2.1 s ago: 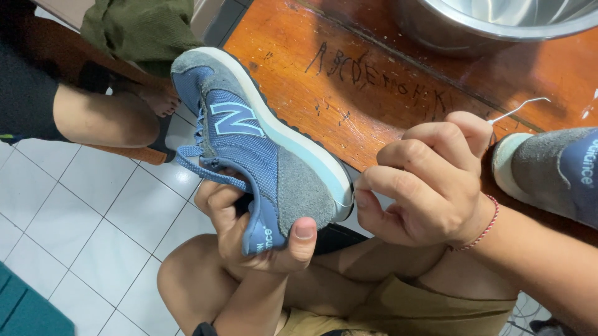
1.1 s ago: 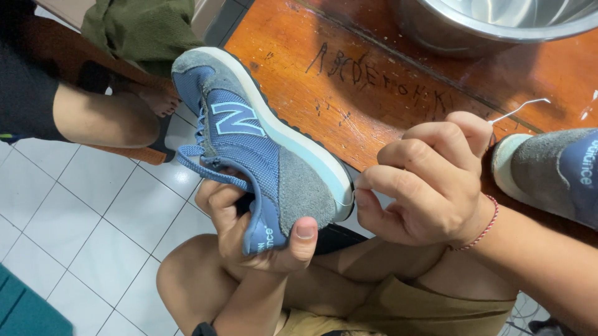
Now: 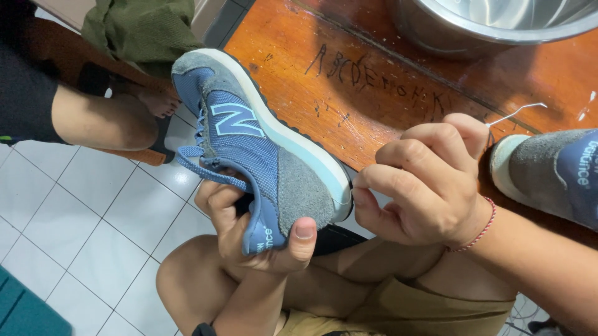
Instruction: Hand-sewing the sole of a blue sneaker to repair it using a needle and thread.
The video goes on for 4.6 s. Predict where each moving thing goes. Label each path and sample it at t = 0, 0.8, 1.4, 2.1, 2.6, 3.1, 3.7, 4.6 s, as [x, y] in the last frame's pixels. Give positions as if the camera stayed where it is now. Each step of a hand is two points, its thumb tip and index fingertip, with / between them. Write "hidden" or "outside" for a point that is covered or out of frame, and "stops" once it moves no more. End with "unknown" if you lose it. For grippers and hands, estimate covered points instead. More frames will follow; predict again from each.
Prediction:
blue and grey sneaker: [257, 150] [256, 149] [295, 113] [302, 120] [294, 114] [293, 95] [281, 97] [289, 114]
thin metal hooked needle tool: [444, 151] [441, 150] [444, 144] [443, 141] [442, 138] [442, 135] [434, 147] [433, 154]
left hand: [304, 222]/[270, 218] [312, 236]/[282, 219] [369, 216]/[321, 217] [348, 209]/[327, 175] [346, 208]/[317, 213] [319, 194]/[302, 190] [319, 187]/[243, 148] [309, 202]/[288, 176]
right hand: [359, 177]/[360, 177] [379, 175]/[383, 165] [402, 155]/[404, 146] [403, 151]/[404, 145] [404, 148]/[402, 144] [410, 147]/[406, 138] [393, 160]/[390, 153] [371, 165]/[370, 169]

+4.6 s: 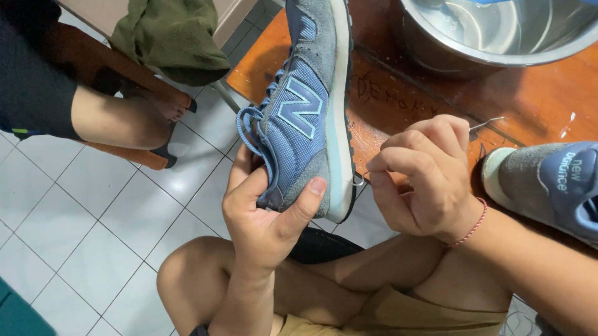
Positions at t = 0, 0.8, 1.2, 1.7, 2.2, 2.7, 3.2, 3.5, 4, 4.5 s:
blue and grey sneaker: [306, 110] [316, 132] stops
thin metal hooked needle tool: [428, 149] [425, 137] [425, 138] [421, 138] [422, 138] [418, 139] stops
left hand: [319, 187]/[301, 165] [308, 214]/[289, 188] [308, 215]/[287, 184] [307, 214]/[288, 185] [307, 213]/[289, 189] [304, 214]/[285, 179] [306, 214]/[287, 183] stops
right hand: [374, 160]/[375, 160] [372, 143]/[366, 143] [372, 140]/[360, 138] [367, 144]/[356, 141] [372, 140]/[360, 142] [367, 143]/[355, 145] [366, 144]/[355, 144] [357, 149]/[352, 145] [367, 147]/[353, 144] [365, 142]/[357, 142]

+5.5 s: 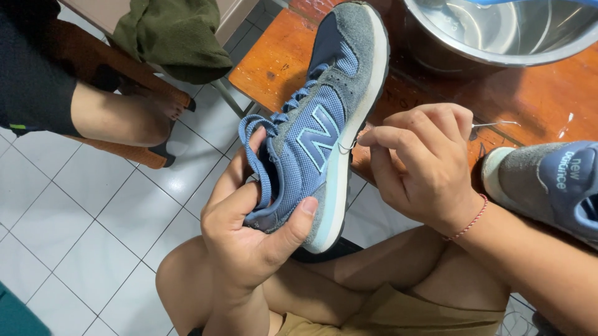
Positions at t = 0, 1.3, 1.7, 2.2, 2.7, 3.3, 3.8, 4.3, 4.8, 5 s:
thin metal hooked needle tool: [426, 133] [423, 133] [418, 138] [419, 135] [427, 133] [430, 132] [438, 130] stops
right hand: [374, 138]/[364, 138] [368, 140]/[362, 138] [360, 145]/[361, 145] [370, 142]/[362, 142] [373, 137]/[363, 137] [374, 134]/[365, 133] [385, 125]/[371, 128] stops

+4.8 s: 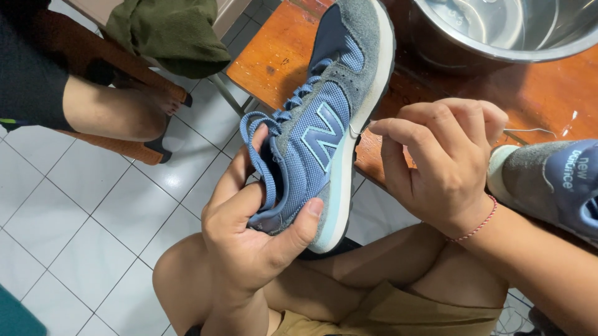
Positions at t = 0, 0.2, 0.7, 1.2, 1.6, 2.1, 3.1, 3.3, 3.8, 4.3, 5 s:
left hand: [317, 210]/[297, 188] [318, 211]/[296, 196] [321, 215]/[290, 200] [319, 212]/[294, 196] [320, 213]/[295, 197] [324, 216]/[296, 204] [320, 215]/[296, 199] [317, 213]/[297, 189] [316, 213]/[296, 189] [320, 215]/[293, 203] [315, 213]/[296, 186]

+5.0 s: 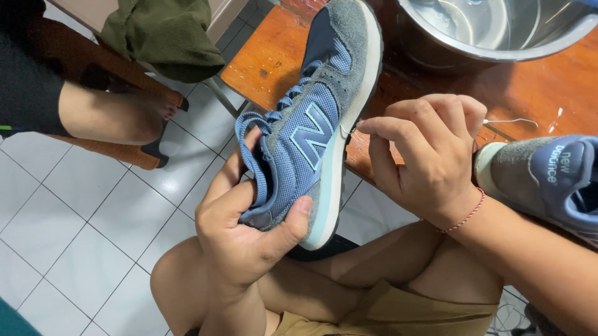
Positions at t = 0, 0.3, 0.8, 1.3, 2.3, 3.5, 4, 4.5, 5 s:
blue and grey sneaker: [313, 123] [317, 124] [316, 123] [313, 122] [311, 123] [311, 121] [309, 122] [319, 122] [334, 142]
thin metal hooked needle tool: [437, 124] [436, 124] [438, 125] [437, 124] [437, 124] [414, 134] [422, 126] [414, 136] [430, 111]
left hand: [307, 210]/[287, 185] [311, 210]/[288, 194] [309, 209]/[288, 182] [310, 209]/[289, 184] [306, 207]/[286, 180] [305, 198]/[284, 180] [304, 197]/[288, 178] [313, 194]/[289, 186] [339, 221]/[320, 205]
right hand: [380, 123]/[365, 124] [376, 123]/[362, 124] [381, 124]/[364, 126] [375, 120]/[361, 120] [378, 120]/[362, 123] [359, 144]/[347, 148] [373, 135]/[364, 134] [361, 153]/[354, 140] [392, 120]/[387, 100]

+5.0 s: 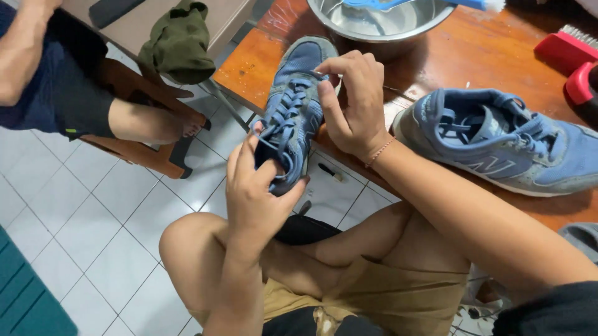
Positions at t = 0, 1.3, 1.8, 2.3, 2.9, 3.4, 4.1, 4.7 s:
blue and grey sneaker: [294, 114] [278, 131] [274, 124] [253, 119] [269, 114] [274, 100] [243, 79] [239, 94]
thin metal hooked needle tool: [348, 77] [362, 78] [359, 74] [340, 77] [341, 92] [331, 112] [358, 115] [344, 98]
left hand: [303, 181]/[286, 164] [273, 195]/[245, 168] [286, 194]/[244, 164] [269, 174]/[242, 148] [263, 148]/[247, 131] [239, 130]/[263, 122] [226, 98]/[269, 78] [235, 108]/[259, 94]
right hand: [322, 85]/[317, 71] [298, 102]/[312, 45] [296, 94]/[309, 32] [285, 103]/[287, 70] [310, 88]/[309, 85] [264, 170]/[274, 93] [325, 140]/[318, 114] [314, 125]/[303, 106]

